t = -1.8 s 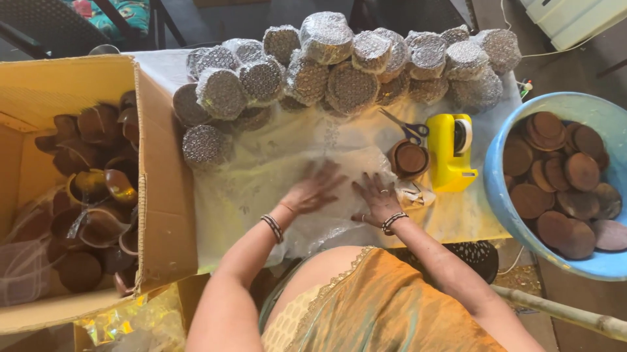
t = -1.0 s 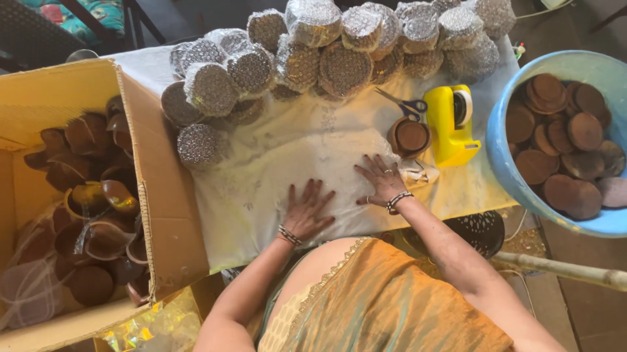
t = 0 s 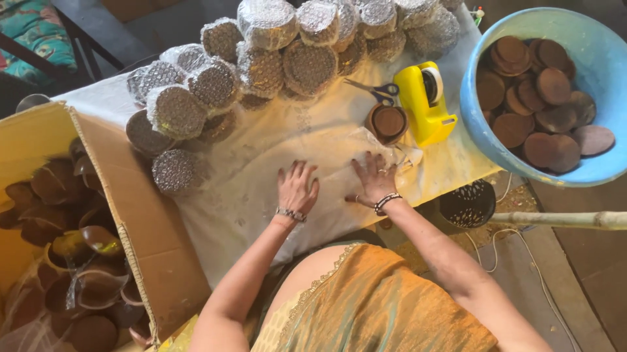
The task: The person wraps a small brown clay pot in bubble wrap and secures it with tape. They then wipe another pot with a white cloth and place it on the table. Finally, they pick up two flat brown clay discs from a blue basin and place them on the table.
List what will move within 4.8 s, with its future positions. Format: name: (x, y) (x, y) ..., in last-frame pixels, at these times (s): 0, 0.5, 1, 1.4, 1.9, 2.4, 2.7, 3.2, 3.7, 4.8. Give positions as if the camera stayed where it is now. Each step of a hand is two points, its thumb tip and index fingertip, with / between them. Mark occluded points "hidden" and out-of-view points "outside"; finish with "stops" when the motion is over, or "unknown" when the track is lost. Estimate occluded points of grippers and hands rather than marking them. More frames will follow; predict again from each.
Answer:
small brown clay pot: (387, 123) (387, 123) (387, 123) (387, 123) (387, 123) (387, 123) (387, 123) (379, 123) (378, 120) (342, 164)
clear bubble wrap sheet: (328, 181) (331, 175) (331, 171) (331, 169) (333, 167) (335, 174) (333, 177) stops
left hand: (315, 185)/(310, 169) (345, 162)/(349, 140) (341, 182)/(335, 152) (344, 213)/(336, 179) (344, 212)/(337, 177) (339, 197)/(336, 183) (347, 209)/(335, 178) (340, 213)/(335, 179) stops
right hand: (347, 198)/(356, 159) (345, 203)/(351, 159) (346, 202)/(351, 158) (392, 174)/(397, 159) (349, 186)/(349, 163) (349, 194)/(348, 169) (351, 202)/(346, 168) (392, 125)/(403, 116) (399, 117)/(403, 115) (350, 155)/(350, 146)

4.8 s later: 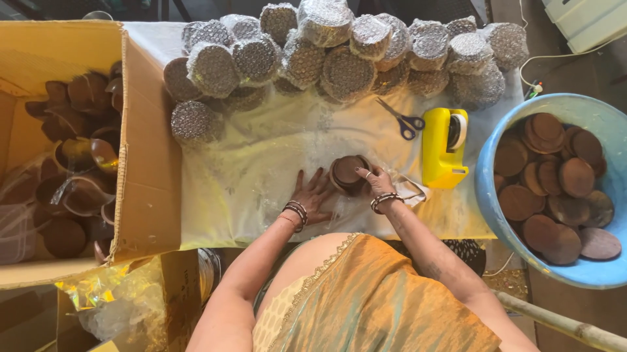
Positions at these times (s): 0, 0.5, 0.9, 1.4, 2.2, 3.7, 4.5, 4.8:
small brown clay pot: (350, 173) (338, 152) (329, 165) (329, 175) stops
clear bubble wrap sheet: (333, 181) (328, 180) (325, 181) (326, 182) (332, 181) (333, 180) (331, 173) (329, 168)
left hand: (330, 218)/(336, 184) (334, 219)/(342, 186) (335, 217)/(341, 206) (328, 213)/(336, 205) (326, 194)/(330, 178) (327, 196)/(333, 180) (325, 183)/(325, 167) (327, 185)/(314, 155)
right hand: (360, 167)/(364, 159) (343, 163)/(358, 139) (336, 176)/(327, 158) (331, 200)/(321, 183) (366, 182)/(373, 163) (378, 182)/(378, 179) (345, 182)/(343, 178) (330, 198)/(323, 174)

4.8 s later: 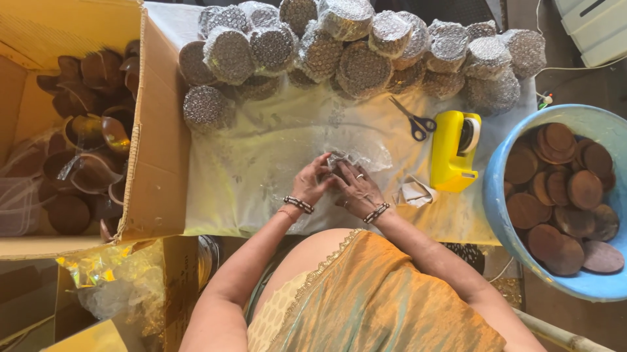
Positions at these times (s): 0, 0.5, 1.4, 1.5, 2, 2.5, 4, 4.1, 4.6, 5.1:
left hand: (334, 181)/(323, 150) (292, 132)/(278, 117) (338, 168)/(341, 163) (337, 169)/(343, 163) (349, 200)/(350, 182) (348, 201)/(351, 181) (335, 162)/(337, 166) (334, 150)/(343, 156) (334, 143)/(342, 155) (335, 149)/(343, 153)
right hand: (337, 195)/(331, 170) (345, 183)/(335, 174) (351, 186)/(339, 170) (351, 187)/(338, 171) (383, 164)/(397, 159) (373, 156)/(366, 143) (330, 210)/(330, 173) (330, 207)/(334, 180) (346, 198)/(344, 184) (340, 169)/(341, 164)

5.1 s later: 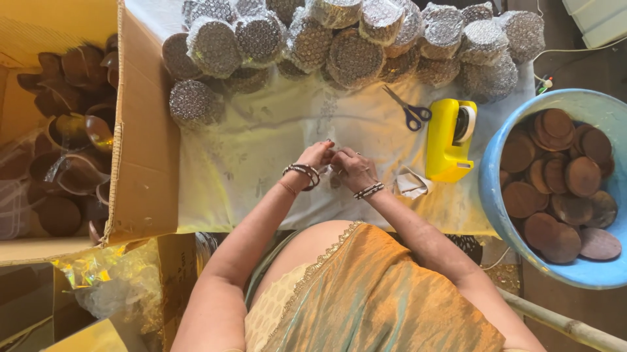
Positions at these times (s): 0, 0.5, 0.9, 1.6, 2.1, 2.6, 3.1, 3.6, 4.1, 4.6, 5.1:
clear bubble wrap sheet: (331, 169) (324, 166) (332, 162) (331, 157) (335, 167) (337, 166) (341, 167) stops
left hand: (328, 144)/(336, 147) (307, 147)/(305, 144) (338, 179)/(332, 169) (331, 171)/(330, 174) (333, 171)/(331, 152) (336, 172)/(337, 161) stops
right hand: (333, 164)/(334, 159) (339, 167)/(339, 161) (345, 166)/(344, 159) (332, 143)/(340, 133) (345, 171)/(338, 161) (349, 167)/(341, 149) (350, 166)/(347, 162) (354, 165)/(352, 151) (352, 177)/(345, 163) (439, 170)/(476, 156) (440, 156)/(471, 158)

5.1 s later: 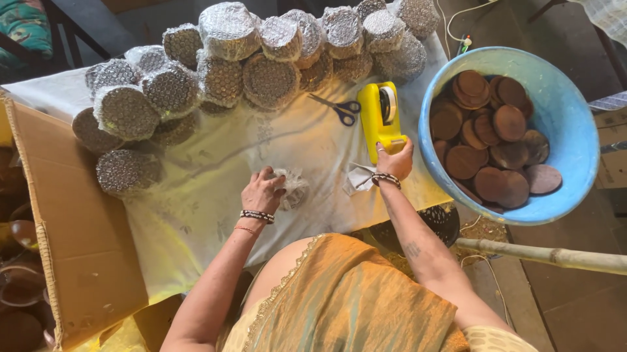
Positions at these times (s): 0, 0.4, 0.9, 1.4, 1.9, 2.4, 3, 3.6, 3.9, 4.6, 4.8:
strip of clear tape: hidden hidden hidden hidden hidden (393, 147) (403, 156) (285, 178) (286, 179) (289, 186) (291, 191)
right hand: (378, 145)/(405, 138) (376, 142)/(403, 135) (376, 132)/(403, 126) (395, 118)/(399, 125) (399, 135)/(397, 141) (396, 153)/(392, 161) (401, 156)/(399, 166) (279, 171)/(284, 182) (286, 176)/(291, 184) (290, 183)/(293, 193) (296, 190)/(296, 197)

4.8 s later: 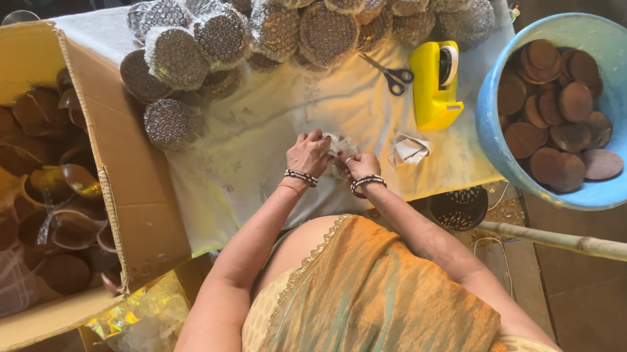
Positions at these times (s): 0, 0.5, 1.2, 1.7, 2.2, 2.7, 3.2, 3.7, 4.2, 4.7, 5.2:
strip of clear tape: hidden hidden hidden hidden hidden hidden hidden (453, 113) (447, 125) (341, 157) (340, 158)
right hand: (344, 155)/(342, 163) (340, 161)/(348, 178) (347, 163)/(346, 169) (358, 162)/(357, 160) (358, 168)/(346, 157) (442, 120)/(440, 118) (440, 89)/(442, 98) (454, 113)/(447, 122) (446, 122)/(442, 130) (340, 159)/(343, 166) (340, 163)/(346, 168)

